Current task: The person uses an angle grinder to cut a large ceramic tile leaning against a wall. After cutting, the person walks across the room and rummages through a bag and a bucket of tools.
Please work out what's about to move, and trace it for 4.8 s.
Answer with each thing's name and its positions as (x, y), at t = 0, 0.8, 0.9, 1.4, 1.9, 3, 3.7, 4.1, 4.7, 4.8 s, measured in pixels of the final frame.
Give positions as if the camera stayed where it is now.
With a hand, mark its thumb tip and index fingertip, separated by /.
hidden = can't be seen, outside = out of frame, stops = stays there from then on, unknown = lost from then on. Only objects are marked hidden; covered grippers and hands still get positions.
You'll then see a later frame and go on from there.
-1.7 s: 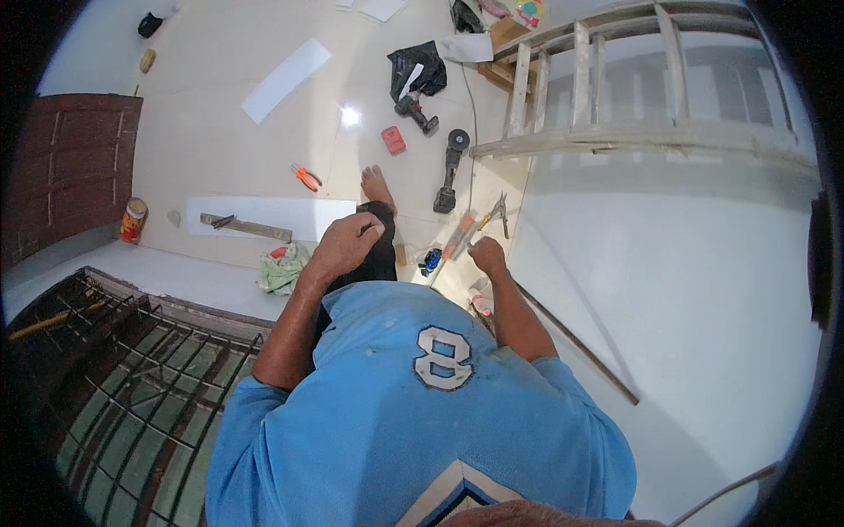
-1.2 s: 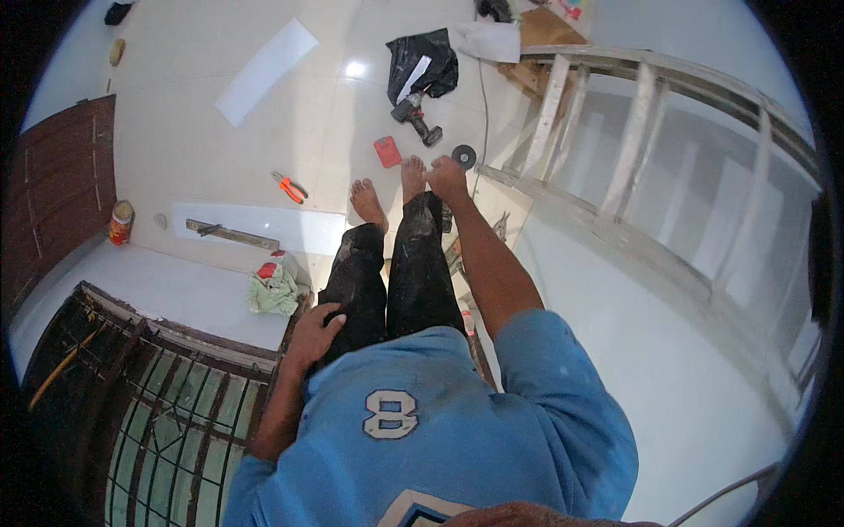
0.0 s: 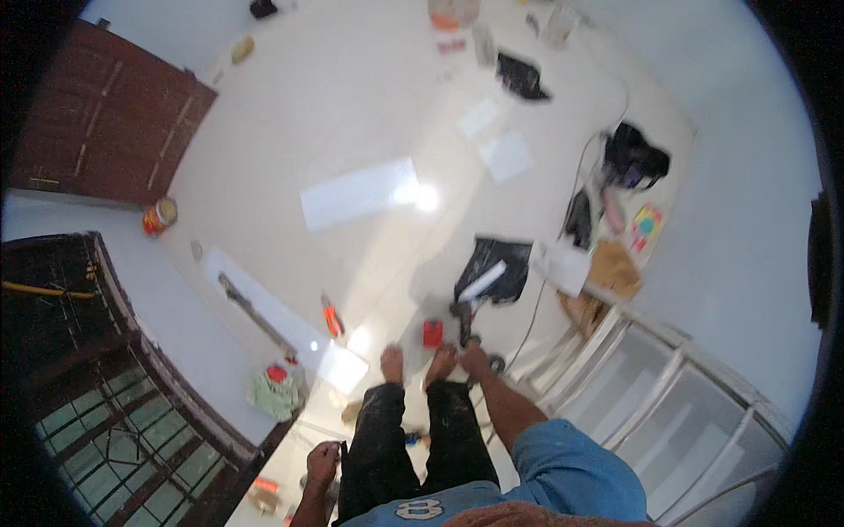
left hand: (335, 443)/(339, 443) (257, 178)/(265, 195) (264, 144)/(269, 162) (254, 60)/(258, 66) outside outside outside outside outside outside
right hand: (456, 354)/(468, 345) (509, 267)/(503, 266) (495, 247)/(492, 250) (432, 7)/(436, 16) outside outside outside outside outside outside

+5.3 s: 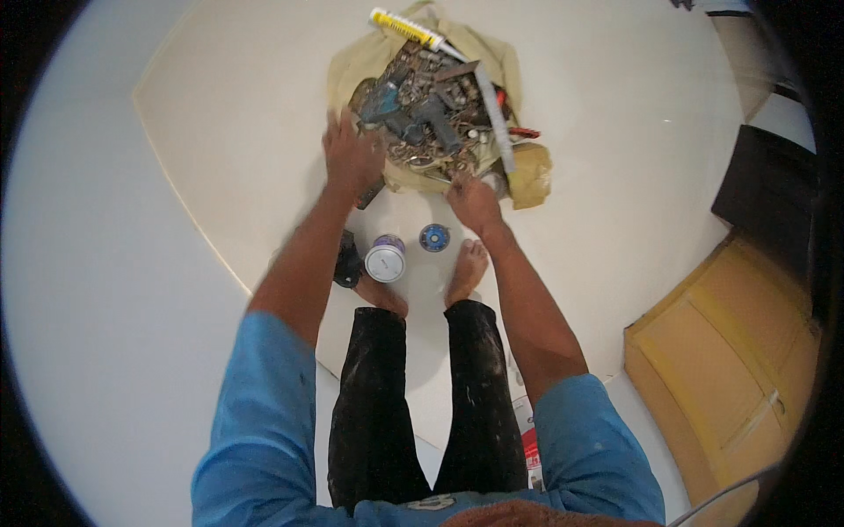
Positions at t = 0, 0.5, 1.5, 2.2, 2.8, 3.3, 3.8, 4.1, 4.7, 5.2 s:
beige sack of tools: (425, 103) (421, 100) (424, 105) (429, 109) (429, 106) (443, 126) (436, 122) stops
left hand: (384, 151)/(377, 135) (340, 95)/(329, 53) (346, 120)/(349, 71) (318, 121)/(338, 75) (332, 140)/(324, 99) (349, 153)/(343, 114) (340, 373)/(334, 368) (347, 364)/(344, 349) (461, 395)/(473, 385) (513, 498)/(511, 490)
right hand: (450, 195)/(457, 192) (411, 170)/(415, 162) (407, 147)/(416, 126) (537, 72)/(545, 77) (540, 82)/(549, 80) (393, 142)/(401, 125) (527, 361)/(532, 356) (530, 429)/(528, 428) (393, 468)/(389, 467) (460, 496)/(459, 492)

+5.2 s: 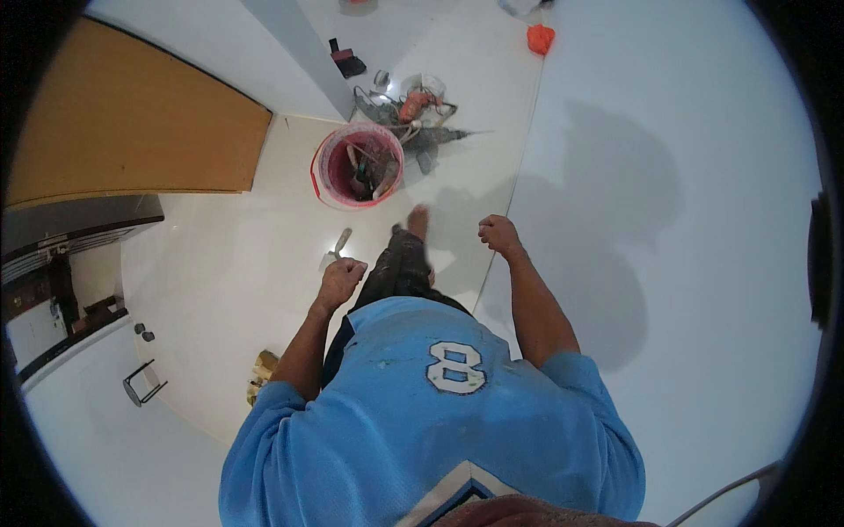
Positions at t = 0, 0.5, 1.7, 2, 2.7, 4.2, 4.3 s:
left hand: (363, 263)/(360, 271) (447, 95)/(437, 102) outside outside outside outside outside
right hand: (480, 227)/(478, 228) (550, 120)/(551, 120) outside outside outside outside/(202, 3) outside

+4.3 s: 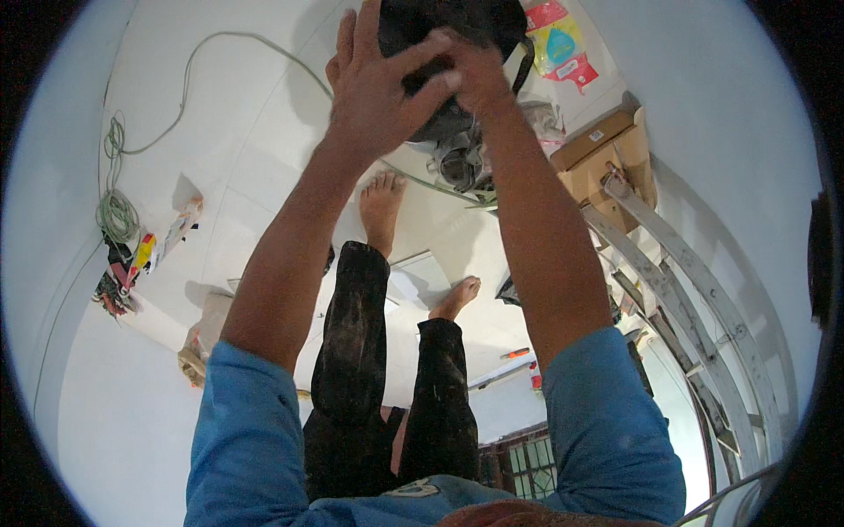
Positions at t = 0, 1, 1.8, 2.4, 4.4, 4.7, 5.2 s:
black fabric tote bag: (446, 55) (438, 83) (412, 86) (438, 82) (397, 75) (402, 83) (466, 81)
left hand: (447, 82)/(441, 36) (366, 124)/(368, 38) (357, 103)/(344, 19) (397, 89)/(418, 51) (319, 62)/(345, 30) (325, 65)/(346, 18) (385, 89)/(408, 19)
right hand: (447, 48)/(443, 34) (452, 85)/(463, 80) (431, 111)/(443, 104) (435, 69)/(431, 37) (402, 76)/(404, 74) (392, 144)/(394, 141) (487, 117)/(491, 87)

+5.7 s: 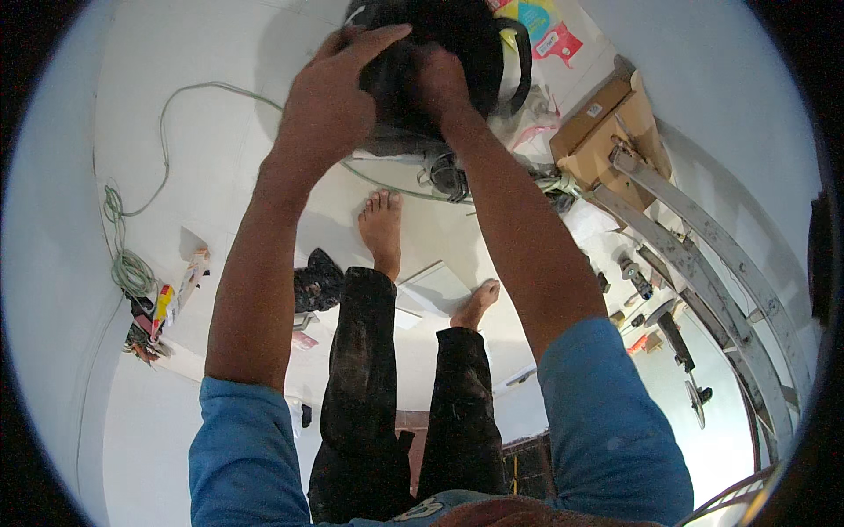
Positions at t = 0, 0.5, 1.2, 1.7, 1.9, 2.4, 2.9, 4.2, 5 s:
black fabric tote bag: (429, 66) (403, 80) (403, 83) (397, 111) (377, 121) (403, 126) (392, 117) (390, 124) (435, 119)
left hand: (351, 90)/(393, 34) (303, 94)/(308, 11) (280, 109)/(276, 47) (295, 128)/(284, 37) (293, 141)/(286, 55) (289, 150)/(252, 65) (264, 146)/(221, 83) (300, 142)/(262, 119) (364, 219)/(343, 141)
right hand: (405, 69)/(401, 59) (402, 121)/(400, 117) (384, 75)/(383, 67) (356, 136)/(357, 126) (348, 146)/(350, 135) (357, 213)/(355, 187) (357, 140)/(368, 125) (464, 125)/(460, 111) (394, 110)/(399, 104)

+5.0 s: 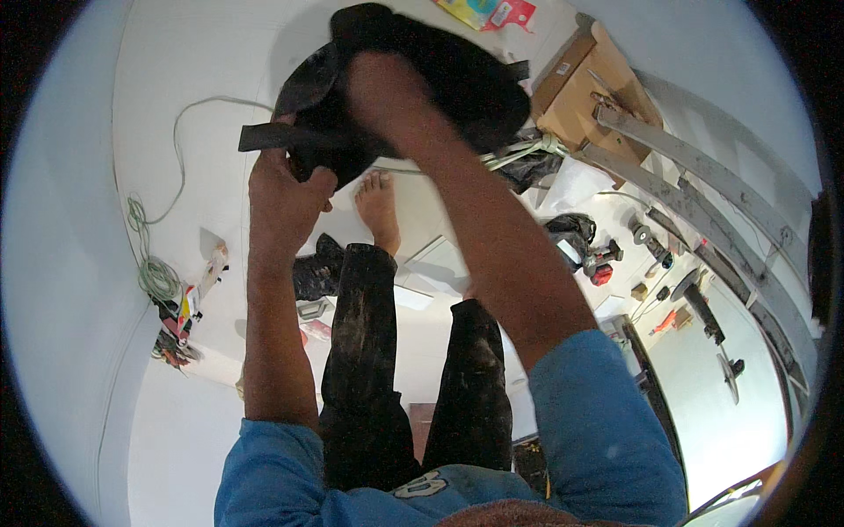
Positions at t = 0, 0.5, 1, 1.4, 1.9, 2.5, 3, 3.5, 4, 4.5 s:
black fabric tote bag: (396, 92) (374, 100) (368, 111) (373, 102) stops
left hand: (327, 173)/(309, 116) (337, 160)/(311, 111) (314, 157)/(287, 132) (313, 213)/(305, 165) (423, 392)/(405, 365) (438, 446)/(430, 436) (411, 442)/(411, 434) (398, 439)/(403, 433) (420, 427)/(424, 420) (324, 464)/(326, 459)
right hand: (358, 90)/(365, 86) (367, 87)/(370, 74) (363, 190)/(362, 171) (479, 322)/(481, 315) (509, 379)/(513, 355) (532, 380)/(533, 378) (564, 359)/(564, 358) (434, 393)/(439, 385) (340, 393)/(342, 388) (260, 415)/(260, 412)

